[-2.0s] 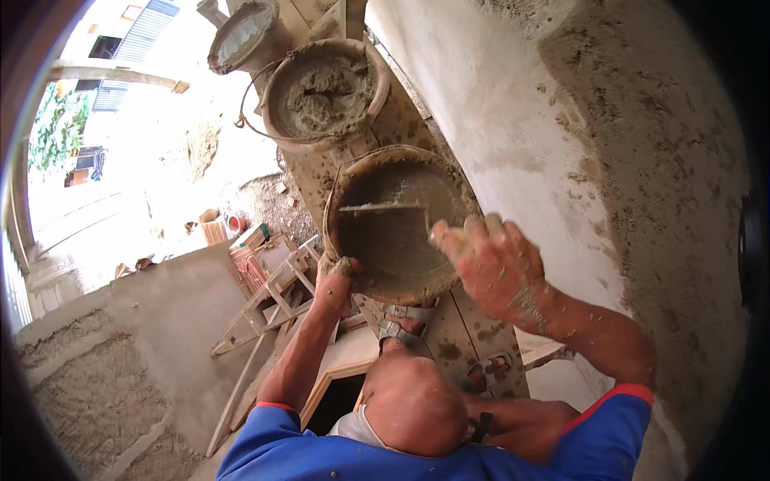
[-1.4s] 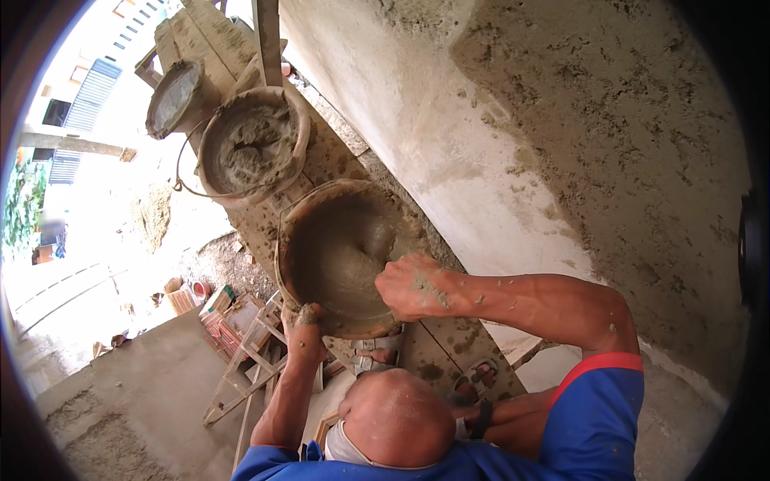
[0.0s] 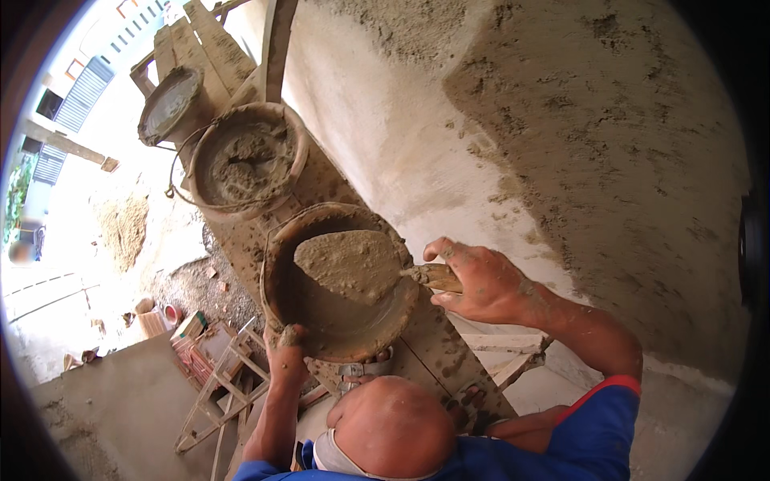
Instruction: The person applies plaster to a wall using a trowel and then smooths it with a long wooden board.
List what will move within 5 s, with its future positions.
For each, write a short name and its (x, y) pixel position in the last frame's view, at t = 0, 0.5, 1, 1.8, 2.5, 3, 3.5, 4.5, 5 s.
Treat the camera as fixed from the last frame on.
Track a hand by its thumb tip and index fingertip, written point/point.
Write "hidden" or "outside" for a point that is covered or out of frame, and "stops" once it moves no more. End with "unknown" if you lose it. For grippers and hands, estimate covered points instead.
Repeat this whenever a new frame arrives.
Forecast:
wooden-handled trowel: (375, 268) (576, 75) (372, 266) (553, 143) (378, 297) (436, 217) (461, 213) (487, 207) (399, 252)
left hand: (299, 328)/(292, 312) (301, 334)/(293, 318) (307, 332)/(291, 302) (300, 326)/(285, 297) (307, 325)/(296, 296) (298, 332)/(289, 305) (305, 330)/(290, 299) (301, 326)/(289, 305) (307, 325)/(288, 297)
right hand: (438, 295)/(432, 257) (602, 110)/(606, 98) (429, 277)/(417, 260) (560, 177)/(558, 167) (413, 311)/(401, 288) (502, 245)/(495, 226) (526, 244)/(513, 212) (529, 237)/(525, 226) (461, 289)/(444, 263)

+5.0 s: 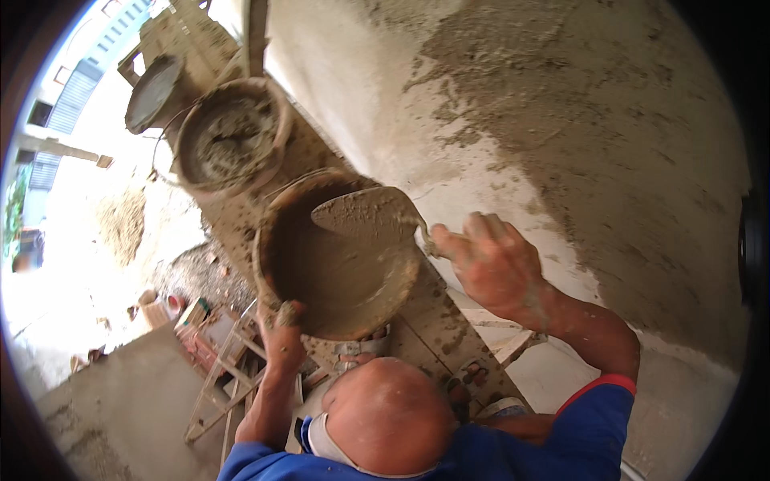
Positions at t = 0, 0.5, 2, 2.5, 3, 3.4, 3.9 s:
plaster-coated bucket with wire handle: (338, 256) (336, 255) (392, 248) (375, 258) (438, 251) (434, 250) (422, 259)
wooden-handled trowel: (391, 219) (362, 265) (442, 264) (621, 172) (463, 252) (476, 273) (643, 213)
left hand: (298, 302)/(279, 274) (294, 309)/(286, 286) (340, 287)/(337, 257) (325, 297)/(319, 267) (389, 279)/(390, 254) (387, 284)/(384, 259) (369, 291)/(368, 266)
right hand: (460, 259)/(440, 230) (421, 290)/(407, 260) (496, 298)/(491, 268) (644, 216)/(644, 202) (497, 288)/(489, 265) (520, 313)/(518, 281) (653, 266)/(660, 245)

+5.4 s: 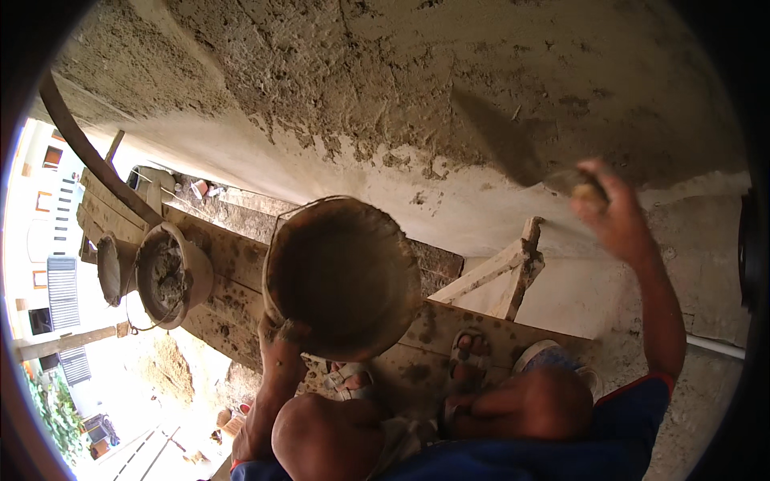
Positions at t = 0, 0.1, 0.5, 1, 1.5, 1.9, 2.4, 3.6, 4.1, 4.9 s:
plaster-coated bucket with wire handle: (342, 279) (352, 274) (415, 263) (362, 275) (385, 274) (447, 255) (418, 263) (429, 271) (372, 272) (338, 279)
wooden-handled trowel: (520, 156) (493, 192) (447, 262) (460, 272) (524, 201) (473, 248) (505, 284) (476, 279) (614, 67) (370, 278)
left hand: (301, 323)/(298, 303) (311, 316)/(308, 295) (362, 294)/(364, 269) (322, 317)/(321, 306) (333, 306)/(335, 293) (386, 263)/(388, 256) (350, 293)/(358, 272) (366, 277)/(372, 256) (319, 309)/(320, 289) (287, 304)/(283, 281)
right hand: (582, 195)/(581, 160) (553, 231)/(545, 199) (479, 297)/(466, 269) (528, 290)/(519, 257) (586, 248)/(577, 217) (512, 292)/(496, 265) (576, 291)/(566, 261) (545, 308)/(536, 269) (675, 152)/(668, 115) (450, 299)/(426, 261)

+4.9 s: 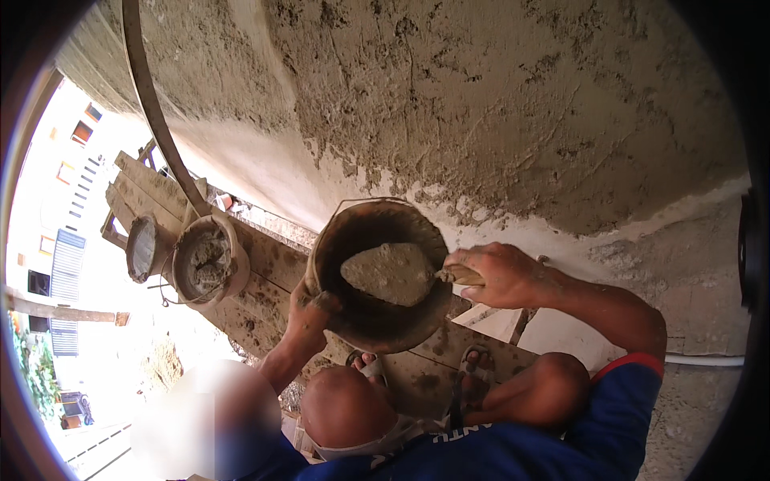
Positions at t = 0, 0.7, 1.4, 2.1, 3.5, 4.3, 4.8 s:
plaster-coated bucket with wire handle: (380, 277) (370, 267) (335, 269) (332, 267) (307, 238) (278, 251) (290, 260)
wooden-handled trowel: (409, 274) (414, 233) (361, 265) (380, 211) (350, 176) (293, 223) outside
left hand: (335, 292)/(334, 274) (333, 284)/(330, 265) (300, 301)/(295, 275) (301, 295)/(294, 264) (270, 270)/(262, 237) (252, 287)/(242, 259) (265, 298)/(257, 270)
right hand: (469, 294)/(452, 264) (476, 237)/(462, 217) (421, 270)/(404, 245) (446, 201)/(434, 186) (413, 164)/(395, 148) (348, 222)/(330, 197) (356, 1)/outside

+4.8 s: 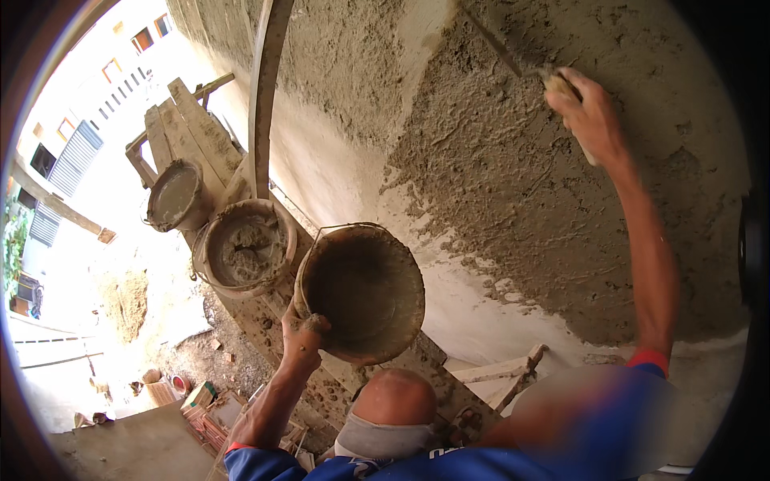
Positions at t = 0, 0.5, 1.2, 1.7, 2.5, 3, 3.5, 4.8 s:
plaster-coated bucket with wire handle: (360, 293) (398, 277) (364, 252) (383, 261) (388, 249) (347, 249) (412, 264) (383, 265)
wooden-handled trowel: (515, 67) (428, 266) (433, 181) (483, 180) (409, 264) (478, 57) (486, 242) (493, 209)
left hand: (323, 321)/(318, 288) (361, 297)/(360, 258) (319, 285)/(311, 240) (341, 287)/(336, 245) (342, 277)/(337, 226) (298, 292)/(289, 238) (368, 283)/(361, 234) (344, 294)/(338, 245)
right hand: (542, 100)/(543, 98) (469, 289)/(459, 276) (511, 199)/(499, 173) (552, 206)/(542, 179) (468, 282)/(456, 253) (556, 67)/(554, 64) (544, 250)/(533, 230) (576, 224)/(569, 198)

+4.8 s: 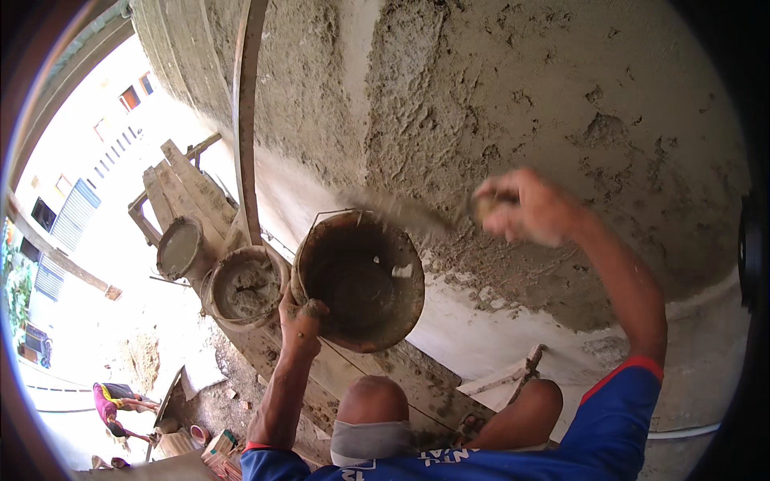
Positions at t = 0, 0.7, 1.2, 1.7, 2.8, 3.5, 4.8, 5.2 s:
plaster-coated bucket with wire handle: (359, 281) (429, 294) (440, 294) (411, 293) (466, 298) (442, 310) (478, 310) (487, 322)
wooden-handled trowel: (427, 218) (471, 272) (441, 310) (462, 264) (469, 316) (581, 212) (539, 298) (588, 286)
left hand: (328, 307)/(321, 269) (393, 297)/(396, 267) (403, 299)/(402, 266) (373, 311)/(374, 276) (429, 303)/(432, 269) (406, 315)/(409, 287) (441, 311)/(447, 284) (462, 317)/(467, 291)
right hand: (501, 214)/(495, 194) (498, 296)/(494, 287) (482, 326)/(470, 305) (525, 263)/(521, 252) (507, 336)/(498, 315) (618, 253)/(614, 228) (602, 308)/(599, 292) (622, 323)/(623, 302)

